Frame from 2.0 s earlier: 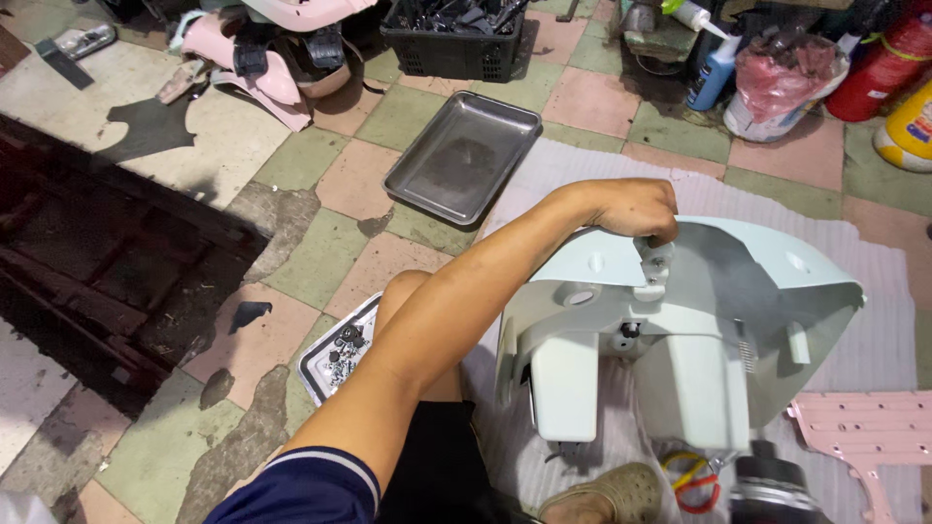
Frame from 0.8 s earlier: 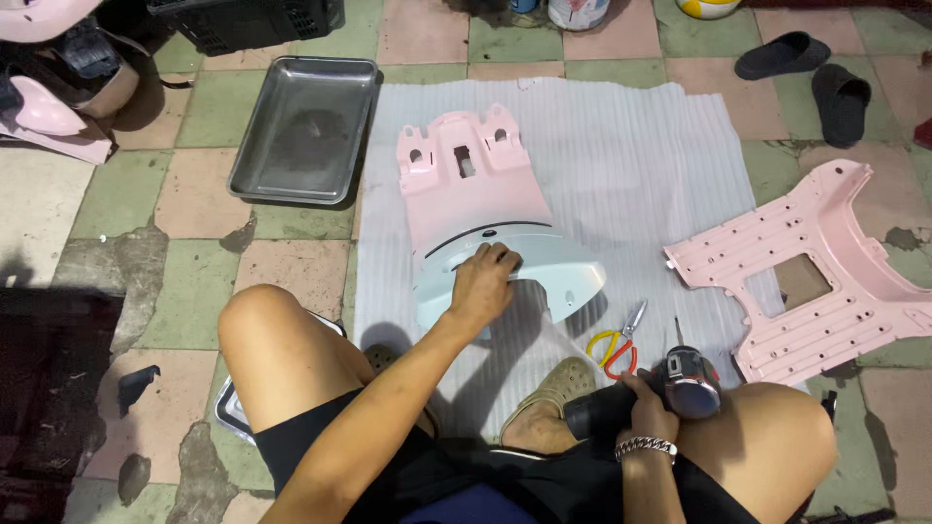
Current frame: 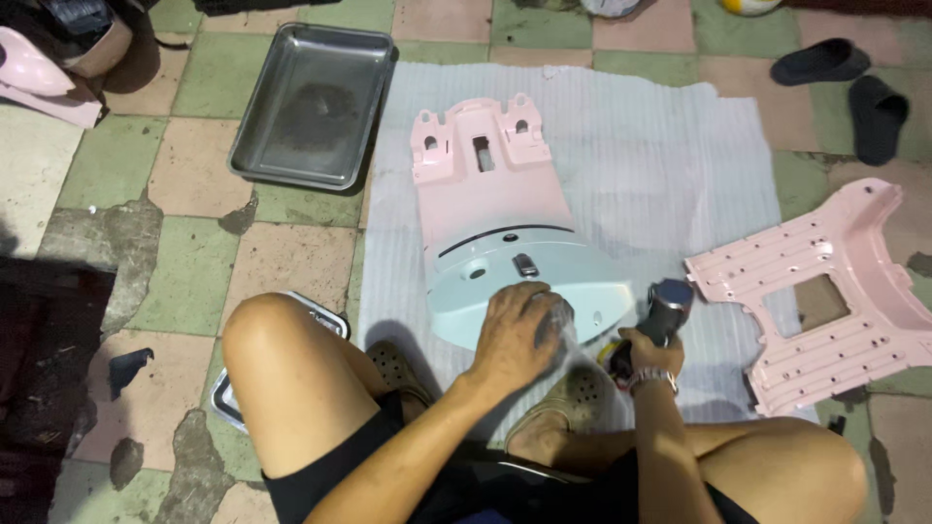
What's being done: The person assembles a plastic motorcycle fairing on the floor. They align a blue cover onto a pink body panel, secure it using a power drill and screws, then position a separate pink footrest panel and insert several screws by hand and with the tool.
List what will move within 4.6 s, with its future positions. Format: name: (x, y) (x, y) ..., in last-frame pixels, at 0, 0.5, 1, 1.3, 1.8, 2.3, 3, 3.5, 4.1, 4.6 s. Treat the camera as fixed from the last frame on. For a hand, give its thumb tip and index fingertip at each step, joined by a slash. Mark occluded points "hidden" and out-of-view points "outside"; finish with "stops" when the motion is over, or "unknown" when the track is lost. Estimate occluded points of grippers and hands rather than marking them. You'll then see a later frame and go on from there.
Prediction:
pink and blue fairing panel with black strip: (502, 233) (522, 276) (554, 286) stops
pink and blue fairing panel with pale underside: outside outside outside outside outside outside outside outside outside (127, 9)
left hand: (553, 331)/(556, 299) (514, 282)/(509, 254) outside/(5, 191) outside outside outside outside outside outside outside
right hand: (625, 328)/(651, 326) (558, 320)/(573, 311) (333, 308)/(350, 299) (35, 98)/(67, 104) outside outside outside outside outside outside

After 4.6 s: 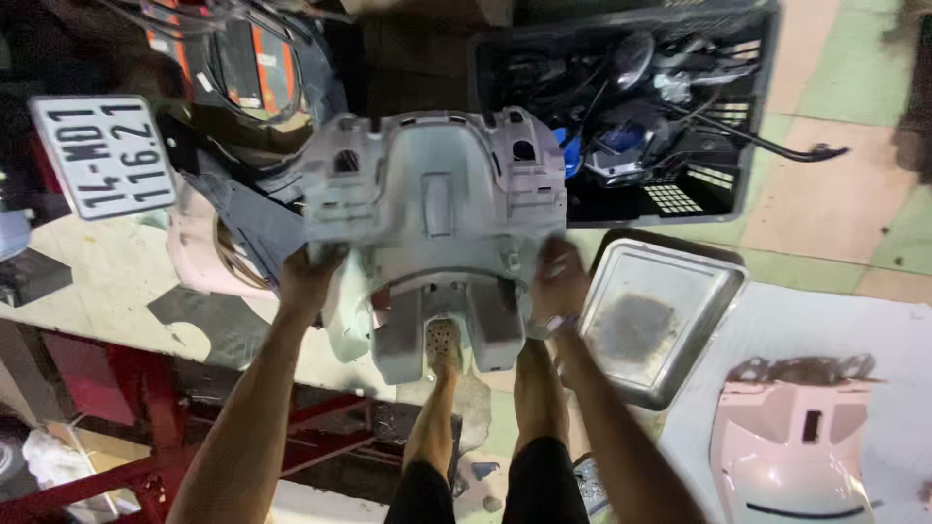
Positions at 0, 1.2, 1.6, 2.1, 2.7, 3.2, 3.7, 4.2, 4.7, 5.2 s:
pink and blue fairing panel with pale underside: (437, 240) (422, 241) (431, 237) (436, 231) (432, 230) (382, 253) (333, 209) (286, 166) stops
round rear-view mirror with stalk: (631, 61) (598, 122) (434, 374) (425, 314) (415, 301) (468, 405) (403, 397) (495, 327) (559, 227) (587, 163)
small pink rectangular cover: (437, 204) (437, 204) (437, 204) (437, 204) (437, 204) (437, 204) (437, 204) (437, 204) (434, 201) (485, 287)
left hand: (342, 257)/(332, 249) (341, 250)/(338, 246) (338, 249)/(334, 246) (338, 249)/(335, 245) (338, 255)/(332, 252) (243, 302)/(240, 289) unknown
right hand: (532, 262)/(541, 250) (592, 140)/(612, 140) (437, 370)/(438, 333) (415, 297)/(421, 296) (425, 296)/(426, 292) (460, 382)/(453, 365) (393, 378)/(391, 365) (506, 305)/(505, 303) (578, 226)/(587, 215) (514, 325)/(512, 311)

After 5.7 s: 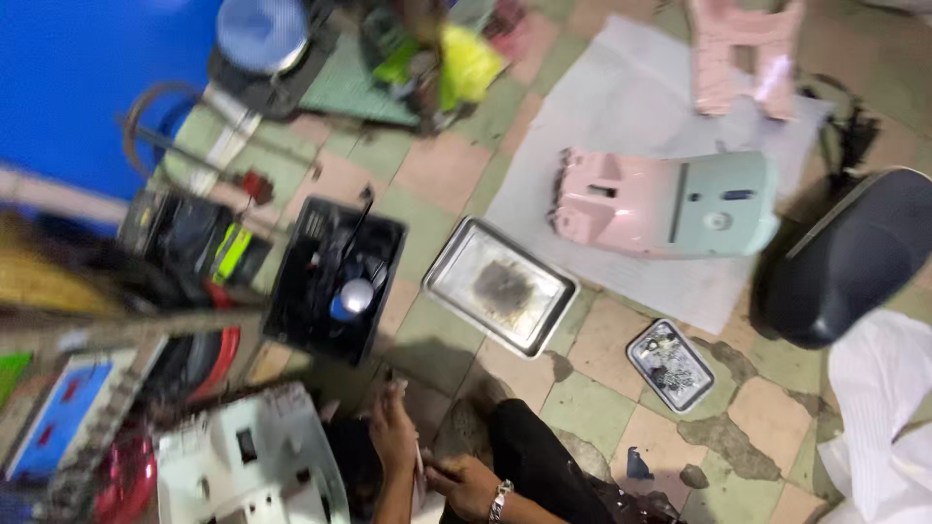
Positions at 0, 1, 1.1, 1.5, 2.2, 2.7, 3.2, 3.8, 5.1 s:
pink and blue fairing panel with black strip: (663, 204) (663, 204) (663, 204) (663, 204) (670, 195) (701, 152) (655, 185) (643, 198) (643, 198)
small pink rectangular cover: (408, 437) (806, 286) (809, 260) (761, 201) (758, 186) (780, 223) (699, 254) (688, 223) (680, 227)
left hand: (394, 389)/(397, 385) (827, 313)/(797, 302) (830, 286)/(795, 273) (787, 212)/(759, 208) (782, 186)/(758, 193) (800, 222)/(775, 231) (710, 252)/(695, 258) (696, 224)/(682, 232) (688, 226)/(670, 239)
right hand: (430, 471)/(426, 476) (816, 310)/(787, 304) (804, 293)/(790, 289) (779, 229)/(789, 231) (753, 182)/(757, 185) (766, 115)/(761, 108) (693, 177)/(689, 167) (673, 200)/(672, 199) (680, 229)/(678, 213)

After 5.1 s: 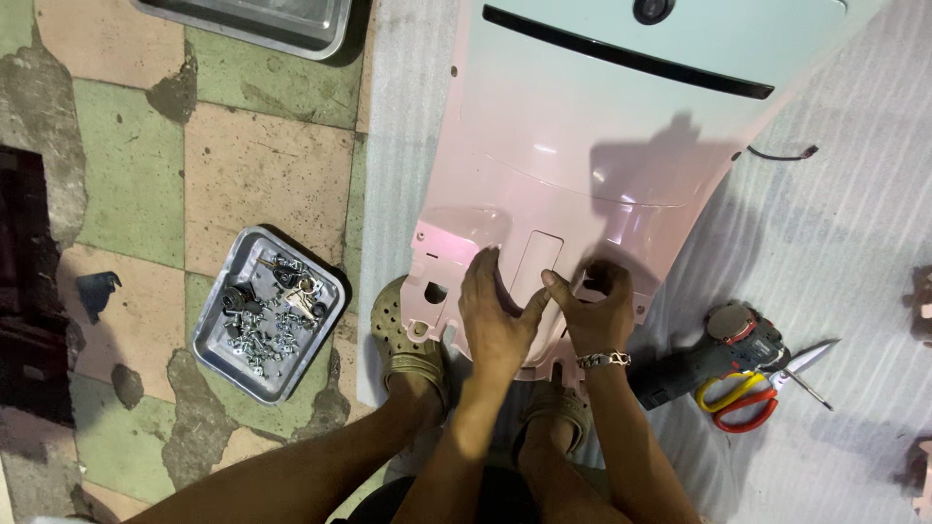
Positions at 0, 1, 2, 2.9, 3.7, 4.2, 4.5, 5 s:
pink and blue fairing panel with black strip: (590, 131) (590, 131) (590, 131) (598, 114) (682, 41) outside outside outside
small pink rectangular cover: (536, 269) (539, 289) stops
left hand: (546, 292)/(492, 248) (514, 299)/(483, 269) (580, 353)/(561, 302) (476, 367)/(471, 369) (489, 277)/(494, 269) outside outside (539, 347)/(546, 339)
right hand: (541, 278)/(592, 273) (523, 336)/(578, 294) (617, 432)/(632, 392) (594, 387)/(637, 367) (606, 341)/(599, 329) (601, 88)/(564, 85) (788, 288)/(778, 265) outside

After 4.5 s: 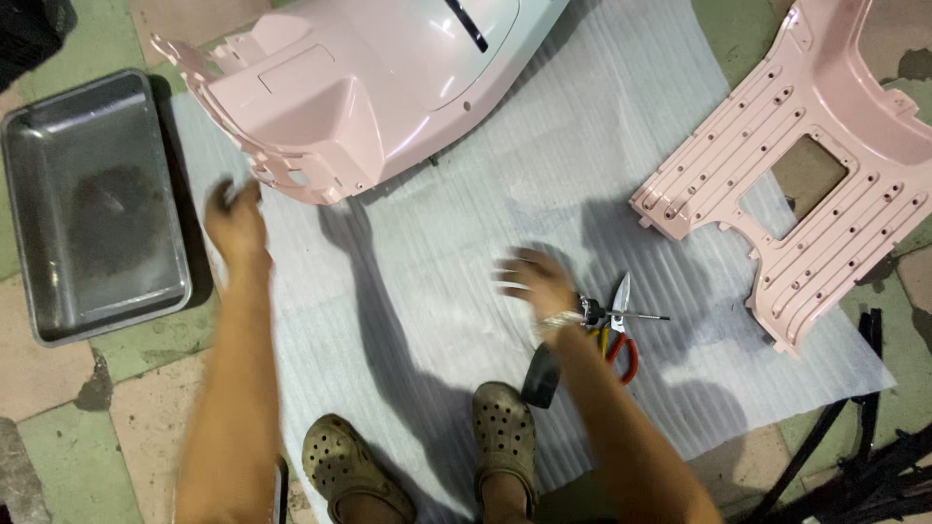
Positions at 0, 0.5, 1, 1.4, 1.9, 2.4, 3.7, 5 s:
pink footrest panel: (798, 178) (798, 187) (873, 206) outside outside outside (192, 314) (300, 319)
left hand: (255, 190)/(237, 181) (411, 400)/(418, 391) (434, 384)/(443, 365) (536, 494)/(535, 423) outside outside (286, 415)/(277, 413) (256, 475)/(247, 469)
right hand: (511, 262)/(506, 252) (670, 217)/(666, 215) (725, 355)/(733, 333) outside outside/(739, 444) outside (297, 287)/(275, 292) (389, 364)/(406, 343)

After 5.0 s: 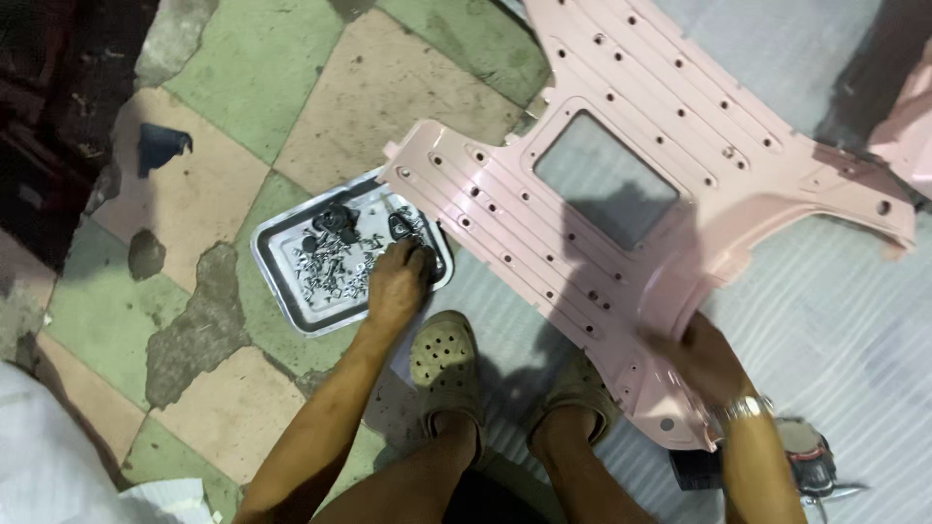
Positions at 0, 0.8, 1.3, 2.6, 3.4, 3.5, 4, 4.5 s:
pink footrest panel: (626, 196) (636, 207) (571, 190) (464, 230) stops
bunch of keys with black fob: (405, 229) (405, 229) (405, 229) (386, 226) (327, 267) (376, 259) (374, 244) (374, 244)
left hand: (426, 264)/(424, 252) (416, 289)/(417, 279) (397, 286)/(393, 274) (380, 262)/(363, 236) (329, 283)/(318, 274) (351, 280)/(341, 268) (299, 265)/(286, 251) (315, 268)/(306, 260)
right hand: (644, 335)/(660, 324) (656, 313)/(664, 309) (560, 314)/(579, 273) (387, 357)/(381, 337) stops

